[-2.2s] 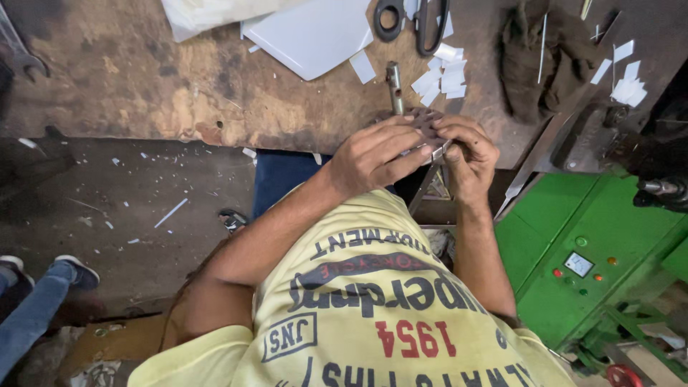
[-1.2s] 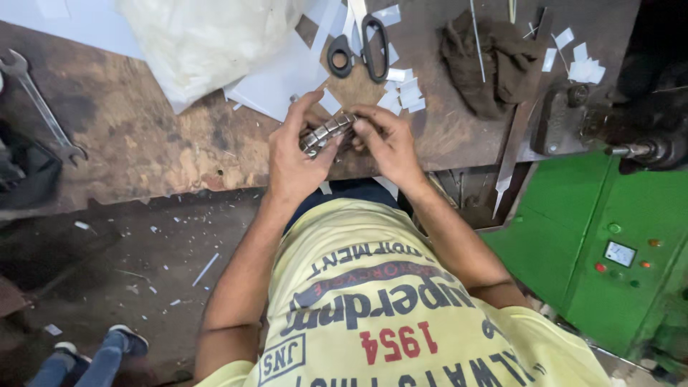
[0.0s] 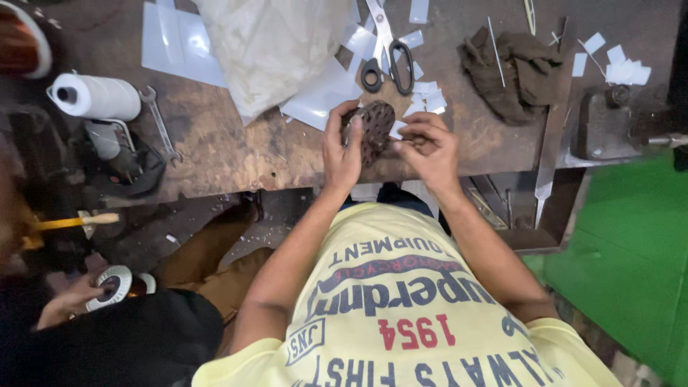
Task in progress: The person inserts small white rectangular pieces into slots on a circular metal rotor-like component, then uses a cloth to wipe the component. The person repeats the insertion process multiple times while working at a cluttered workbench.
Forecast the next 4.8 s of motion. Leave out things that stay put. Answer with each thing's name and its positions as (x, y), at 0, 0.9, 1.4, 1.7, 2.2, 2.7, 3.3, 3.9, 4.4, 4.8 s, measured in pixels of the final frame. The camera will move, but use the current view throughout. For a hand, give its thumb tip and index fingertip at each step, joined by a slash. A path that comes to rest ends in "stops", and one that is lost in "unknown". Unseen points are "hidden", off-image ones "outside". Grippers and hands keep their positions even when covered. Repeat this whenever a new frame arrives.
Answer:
round slotted metal rotor with shaft: (371, 129) (364, 122) (365, 125) (364, 125) (366, 125) (365, 129) (370, 127) (364, 127) stops
small white rectangular piece: (398, 130) (367, 120) hidden hidden hidden hidden hidden hidden hidden hidden
small white rectangular piece: hidden hidden hidden (425, 108) (431, 106) (440, 109) (441, 109) (376, 119) (363, 119) (365, 123)
left hand: (356, 119)/(355, 105) (355, 120)/(355, 101) (354, 121)/(353, 102) (366, 128)/(346, 101) (367, 122)/(341, 98) (370, 125)/(349, 99) (356, 117)/(355, 107) (352, 125)/(358, 111) (351, 123)/(354, 106) (352, 125)/(353, 105)
right hand: (399, 146)/(403, 135) (371, 126)/(375, 124) (374, 122)/(384, 105) (427, 104)/(428, 94) (436, 110)/(432, 100) (445, 103)/(452, 89) (442, 117)/(450, 104) (379, 123)/(381, 122) (366, 128)/(370, 122) (366, 125)/(370, 112)

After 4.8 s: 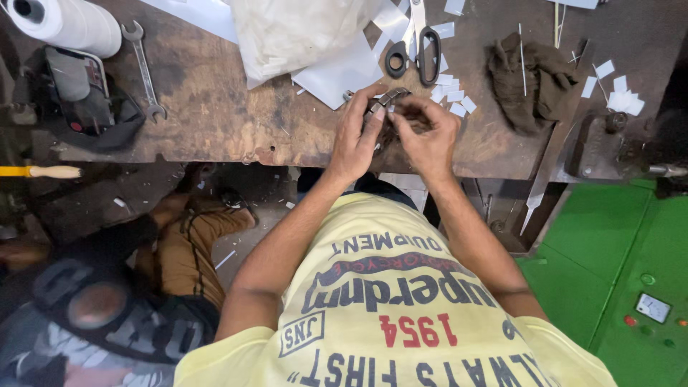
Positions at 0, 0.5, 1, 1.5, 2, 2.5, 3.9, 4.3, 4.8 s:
round slotted metal rotor with shaft: (386, 113) (387, 114) (387, 116) (389, 117) (391, 118) (410, 138) (420, 139) (416, 135) (405, 136)
small white rectangular piece: (468, 104) (468, 104) (470, 101) (469, 103) (443, 108) (437, 76) (461, 103) (458, 99) (454, 78)
left hand: (381, 109)/(383, 88) (389, 116)/(374, 89) (388, 112)/(369, 91) (390, 114)/(375, 87) (394, 113)/(378, 85) (413, 141)/(397, 112) (424, 155)/(415, 128) (414, 154)/(417, 143) (415, 141)/(401, 109)
right hand: (392, 111)/(399, 98) (475, 92)/(480, 85) (475, 105)/(486, 91) (474, 107)/(483, 89) (445, 112)/(450, 102) (445, 78)/(445, 80) (471, 102)/(471, 102) (470, 101)/(466, 106) (458, 79)/(458, 80)

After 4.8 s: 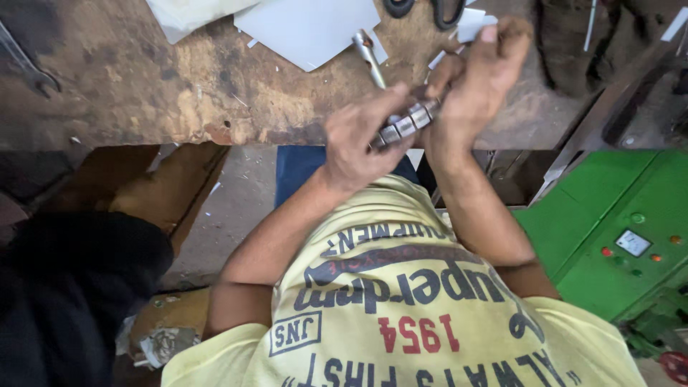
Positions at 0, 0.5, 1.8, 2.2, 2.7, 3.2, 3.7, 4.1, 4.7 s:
round slotted metal rotor with shaft: (404, 121) (398, 95) (400, 102) (400, 95) (407, 97) (407, 81) (404, 79) (408, 96) (406, 103)
small white rectangular piece: (486, 33) outside (409, 75) (409, 79) (411, 75) hidden hidden hidden hidden
small white rectangular piece: (412, 128) (412, 128) (412, 128) (412, 128) (412, 128) (412, 128) (412, 128) (412, 128) (424, 116)
left hand: (418, 127)/(401, 89) (405, 101)/(375, 29) (391, 89)/(406, 36) (390, 82)/(401, 31) (397, 81)/(407, 29) (392, 81)/(398, 25) (390, 80)/(393, 22) (388, 82)/(390, 23) (411, 84)/(414, 56)
right hand: (491, 33)/(490, 31) (468, 18)/(480, 1) (412, 76)/(417, 84) (411, 90)/(416, 84) (415, 82)/(437, 57) (407, 75)/(423, 30) (405, 66)/(419, 29) (421, 153)/(423, 138) (444, 154)/(438, 149)

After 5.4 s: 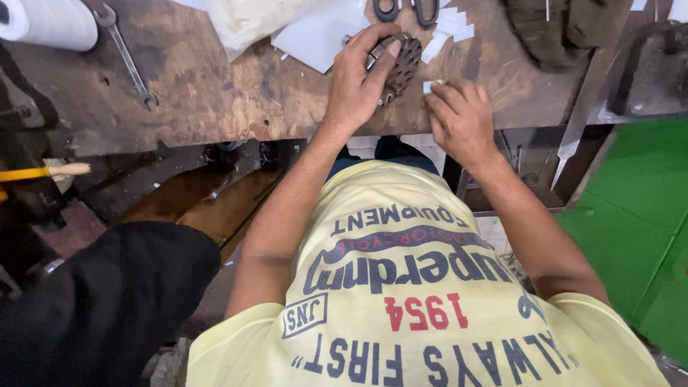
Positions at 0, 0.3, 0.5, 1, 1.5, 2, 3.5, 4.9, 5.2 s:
round slotted metal rotor with shaft: (396, 67) (395, 67) (393, 69) (390, 75) (380, 75) (384, 66) (416, 94) (367, 97) hidden
small white rectangular piece: (432, 86) (433, 114) (435, 130) (388, 73) (390, 66) hidden hidden hidden hidden
left hand: (394, 48)/(395, 31) (394, 48)/(395, 31) (386, 54)/(387, 39) (373, 74)/(387, 62) (372, 69)/(376, 38) (369, 66)/(377, 39) (414, 109)/(408, 86) (281, 216)/(263, 207) (323, 220)/(314, 214)
right hand: (430, 111)/(427, 96) (431, 139)/(428, 126) (442, 142)/(432, 131) (395, 80)/(399, 71) (394, 69)/(399, 73) (390, 73)/(392, 67) (435, 98)/(438, 87) (377, 151)/(374, 150) (339, 188)/(337, 186)

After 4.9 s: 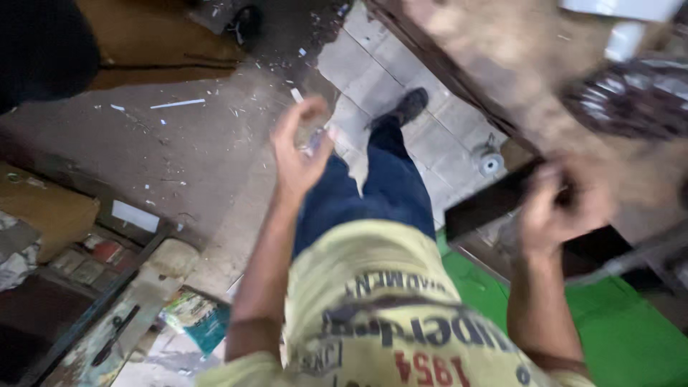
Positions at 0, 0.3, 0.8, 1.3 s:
small white rectangular piece: hidden hidden (356, 40) (364, 52)
left hand: (333, 132)/(323, 102) (320, 158)/(312, 144) (336, 163)/(333, 153) (340, 164)/(337, 152)
right hand: (550, 162)/(549, 159) (350, 136)/(347, 132) (357, 51)/(358, 52) (365, 48)/(363, 47)

